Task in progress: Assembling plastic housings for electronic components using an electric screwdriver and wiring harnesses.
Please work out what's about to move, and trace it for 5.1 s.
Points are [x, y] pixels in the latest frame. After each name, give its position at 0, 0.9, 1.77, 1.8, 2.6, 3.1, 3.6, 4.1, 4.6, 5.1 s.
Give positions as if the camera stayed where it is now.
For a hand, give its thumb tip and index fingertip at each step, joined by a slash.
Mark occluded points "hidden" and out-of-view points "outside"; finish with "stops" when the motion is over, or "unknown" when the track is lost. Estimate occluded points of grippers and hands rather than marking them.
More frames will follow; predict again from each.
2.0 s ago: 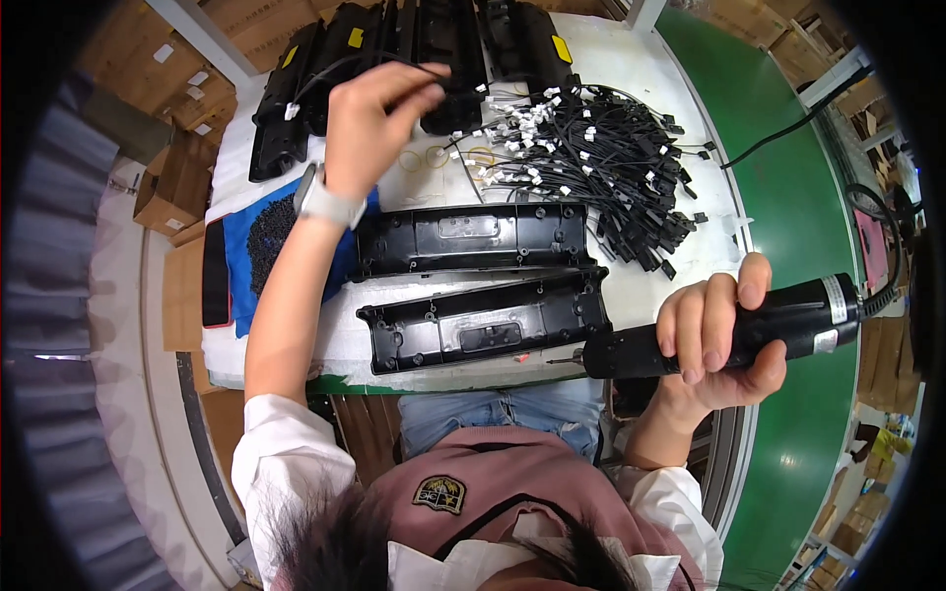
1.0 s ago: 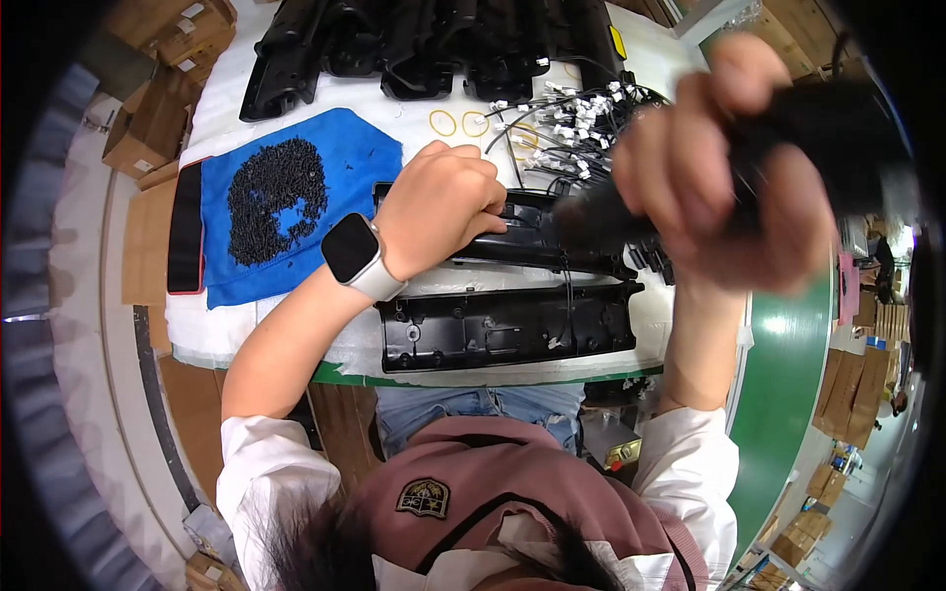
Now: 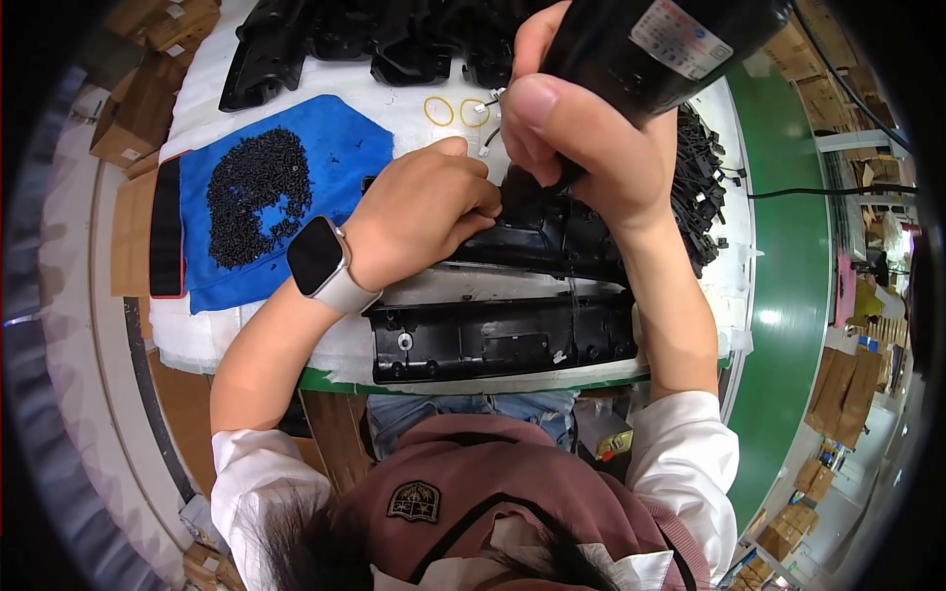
black electric screwdriver: [621, 74] [735, 103] [802, 155] [826, 174] [807, 285] [708, 135] [690, 117] [626, 75] [620, 86] [746, 163]
left hand: [483, 219]/[484, 210] [234, 205]/[222, 197] [247, 191]/[247, 185] [271, 183]/[273, 175] [464, 244]/[475, 225] [436, 196]/[444, 196] [439, 210]/[442, 206] [443, 213]/[444, 204] [434, 205]/[437, 210] [456, 233]/[469, 220]
right hand: [498, 94]/[517, 64] [709, 185]/[652, 104] [707, 163]/[647, 82] [747, 165]/[673, 69] [878, 335]/[858, 196] [757, 100]/[682, 42] [646, 106]/[595, 52] [510, 81]/[520, 95] [507, 91]/[507, 77] [855, 134]/[771, 26]

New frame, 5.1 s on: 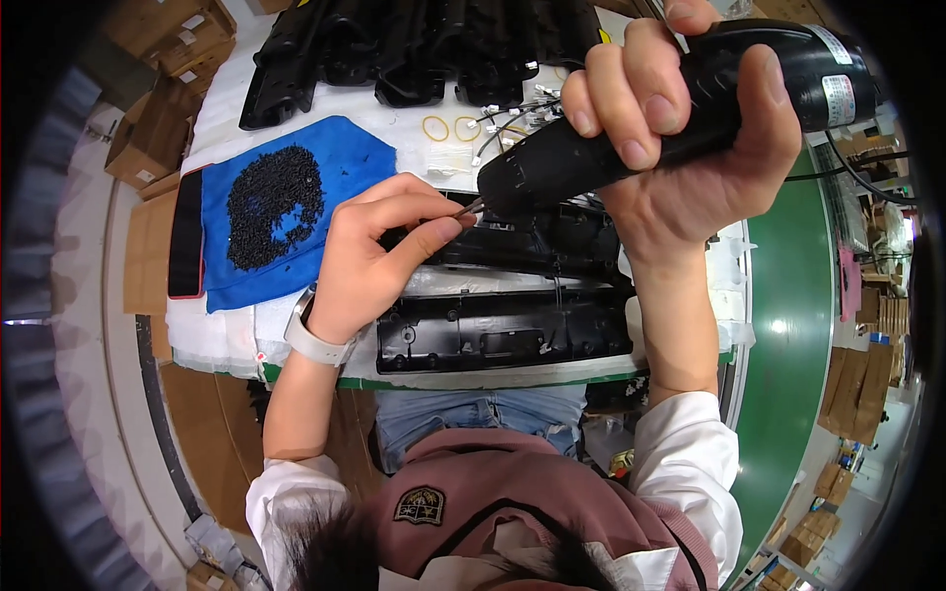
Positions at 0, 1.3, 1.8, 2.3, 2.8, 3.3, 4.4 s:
black electric screwdriver: [673, 115] [830, 173] [801, 148] [777, 95] [768, 263] [698, 424] [644, 452]
black cable with white connector: hidden [515, 157] [493, 154] [496, 124] [509, 298] [542, 298] [543, 300]
left hand: [451, 228]/[462, 217] [469, 138]/[479, 131] [463, 158]/[454, 143] [453, 103]/[448, 76] [461, 321]/[474, 304] [515, 344]/[515, 335] [510, 343]/[506, 337]
right hand: [769, 65]/outside [897, 262]/[883, 206] [873, 261]/[862, 218] [854, 240]/[846, 219] [874, 304]/[857, 238] [718, 502]/[737, 416] [633, 535]/[653, 474]

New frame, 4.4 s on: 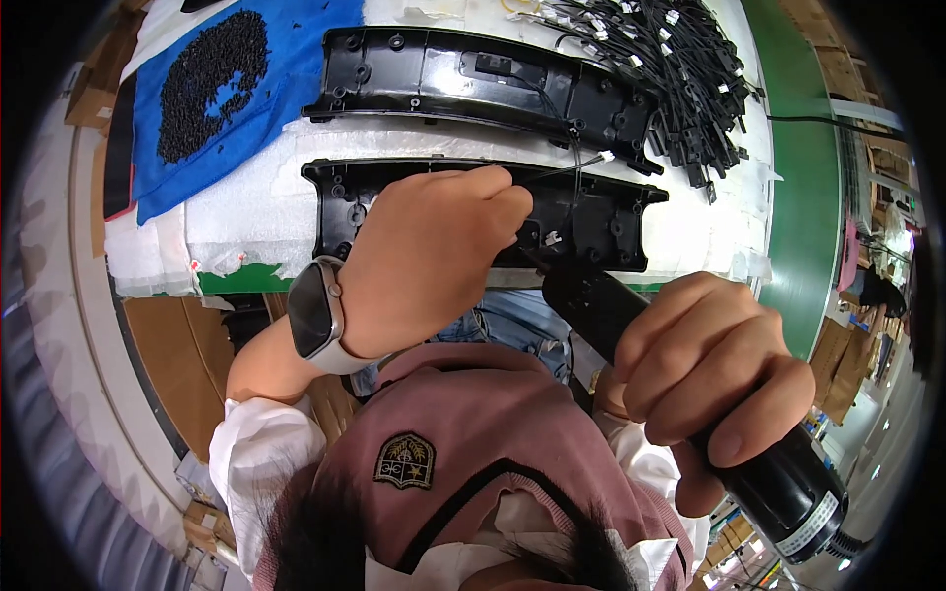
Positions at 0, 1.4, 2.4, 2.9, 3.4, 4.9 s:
black electric screwdriver: [702, 406] [685, 474] [805, 412] [760, 407] [719, 422] [738, 504]
black plastic housing: [485, 216] [485, 216] [485, 216] [485, 216] [485, 216] [506, 152]
black cable with white connector: [554, 171] [559, 178] [521, 186] [521, 186] [521, 186] [536, 127]
left hand: [501, 232]/[497, 223] [496, 220]/[490, 210] [337, 141]/[339, 138] [475, 286]/[483, 274] [470, 298]/[471, 250] [450, 221]/[432, 215]
right hand: [673, 520]/[720, 444] [636, 530]/[688, 441] [801, 480]/[838, 387] [814, 471]/[836, 392] [740, 524]/[784, 433] [733, 584]/[755, 558]

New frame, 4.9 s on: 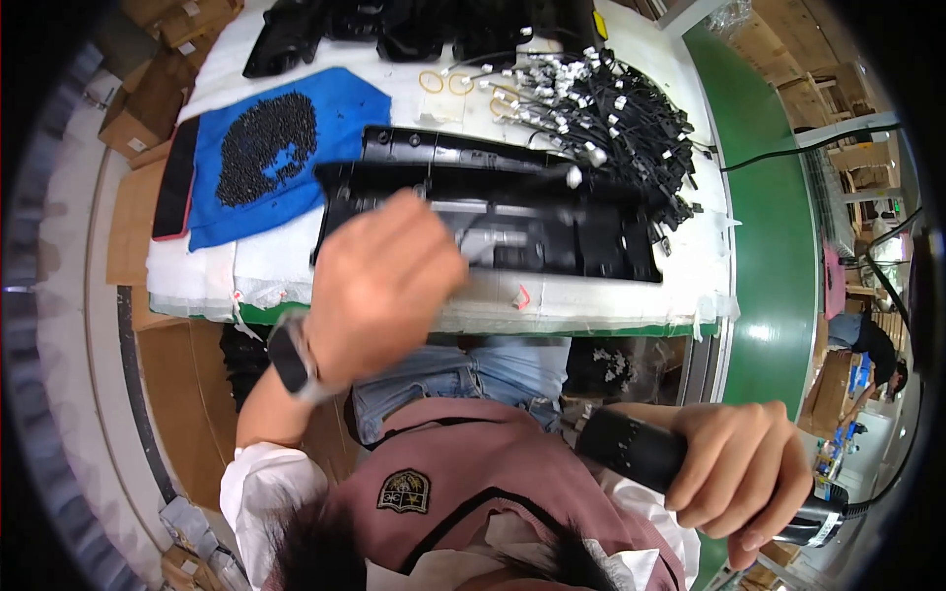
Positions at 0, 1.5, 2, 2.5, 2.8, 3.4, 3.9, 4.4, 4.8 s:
black electric screwdriver: [709, 476] hidden hidden hidden [719, 229] stops
black plastic housing: [480, 155] [277, 431] [336, 431] hidden hidden hidden hidden hidden hidden
black plastic housing: [488, 225] [264, 446] [335, 449] hidden hidden hidden hidden hidden hidden
black plastic housing: hidden hidden hidden hidden hidden outside outside outside [523, 87]
black plastic housing: hidden hidden hidden hidden hidden outside outside outside [519, 1]
black plastic housing: hidden hidden hidden hidden hidden [377, 5] [377, 5] outside [463, 137]
left hand: [448, 274]/[436, 267] [263, 444]/[266, 449] [351, 452]/[348, 460] [357, 438]/[360, 440] [247, 396]/[249, 390] outside outside outside [403, 129]/[416, 58]
right hand: [730, 558]/[744, 523] [258, 297]/[234, 289] [269, 261]/[266, 232] [250, 287]/[242, 268] [253, 320]/[235, 309] [500, 256]/[501, 239] [496, 282]/[492, 272] [506, 261]/[506, 246] [582, 200]/[606, 153]

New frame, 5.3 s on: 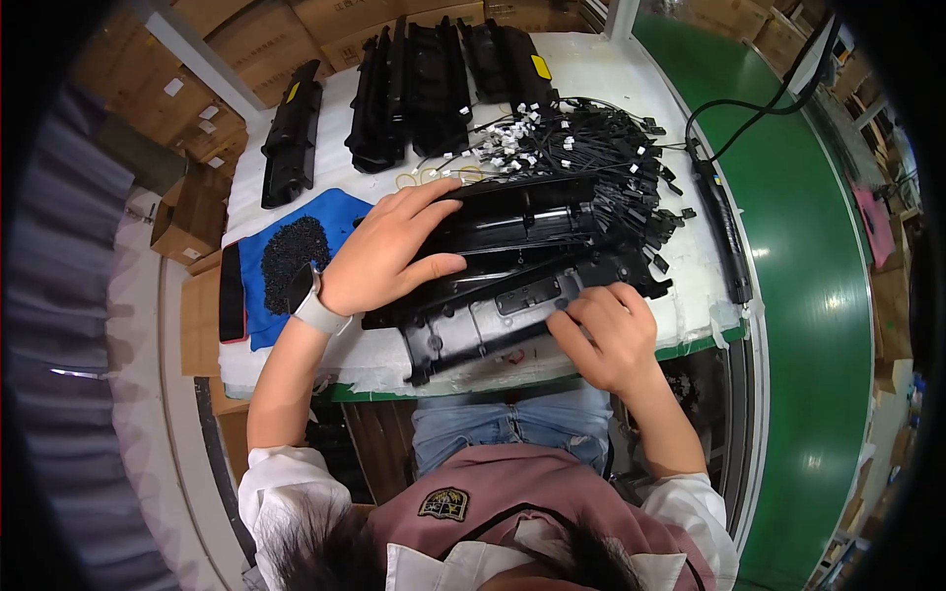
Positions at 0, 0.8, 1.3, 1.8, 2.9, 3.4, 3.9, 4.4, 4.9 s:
black electric screwdriver: [721, 229] [717, 209] [714, 198] [713, 207] [744, 374] [757, 378] [766, 408] [756, 395] [742, 398]
black plastic housing: [529, 310] [572, 59] [623, 75] stops
black plastic housing: [488, 219] [476, 254] [518, 259] [510, 270] stops
black cable with white connector: hidden hidden hidden hidden hidden hidden [649, 160] [501, 113] [528, 213]
left hand: [455, 270]/[456, 208] [431, 308]/[434, 284] [470, 310]/[470, 288] [289, 261]/[281, 264] [546, 379]/[550, 370] [578, 373]/[596, 329] [637, 143]/[634, 128] [487, 57]/[484, 52] [487, 212]/[482, 206]
right hand: [563, 328]/[560, 314] [610, 95]/[609, 75] [695, 216]/[720, 205] [703, 222]/[719, 214] [829, 410]/[828, 312] [824, 413]/[822, 333] [809, 424]/[811, 367] [797, 412]/[797, 353] [782, 436]/[784, 355]

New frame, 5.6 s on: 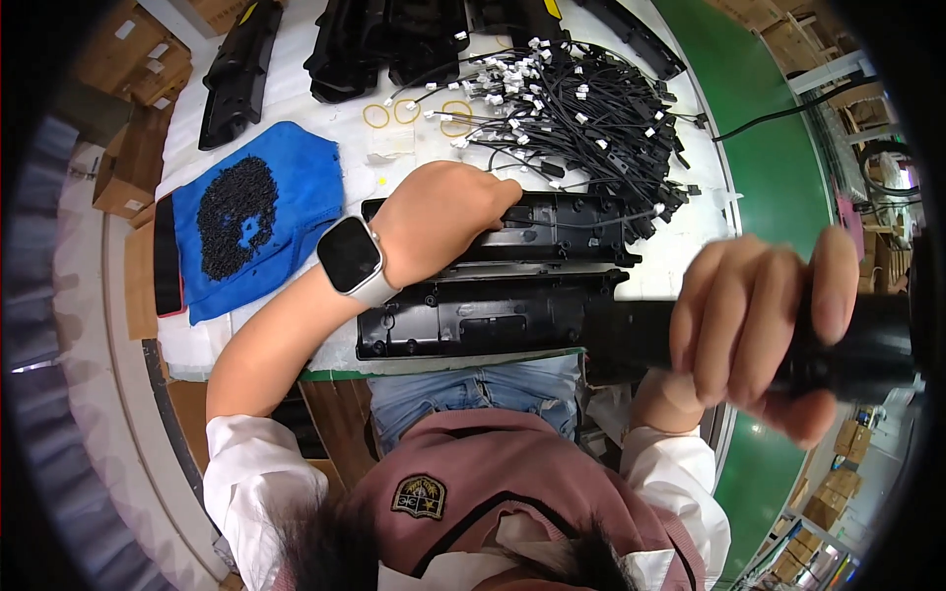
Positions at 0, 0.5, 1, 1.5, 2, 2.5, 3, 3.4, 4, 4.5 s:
black electric screwdriver: [769, 343] [633, 73] [589, 63] [625, 111] [660, 142] outside [747, 71] [691, 91] [652, 90] [586, 50]
black cable with white connector: [584, 225] [564, 223] [557, 224] hidden hidden hidden hidden hidden hidden hidden
left hand: [497, 228]/[500, 206] [483, 230]/[474, 218] [483, 229]/[476, 223] [447, 211]/[446, 201] [239, 204]/[230, 209] [329, 103]/[334, 122] [448, 138]/[458, 160] [459, 166]/[473, 166] [453, 155]/[465, 155] [415, 127]/[437, 133]
right hand: [804, 454]/[829, 306] [519, 81]/[554, 31] [468, 102]/[489, 69] [567, 128]/[553, 66] [679, 158]/[635, 77] outside unknown

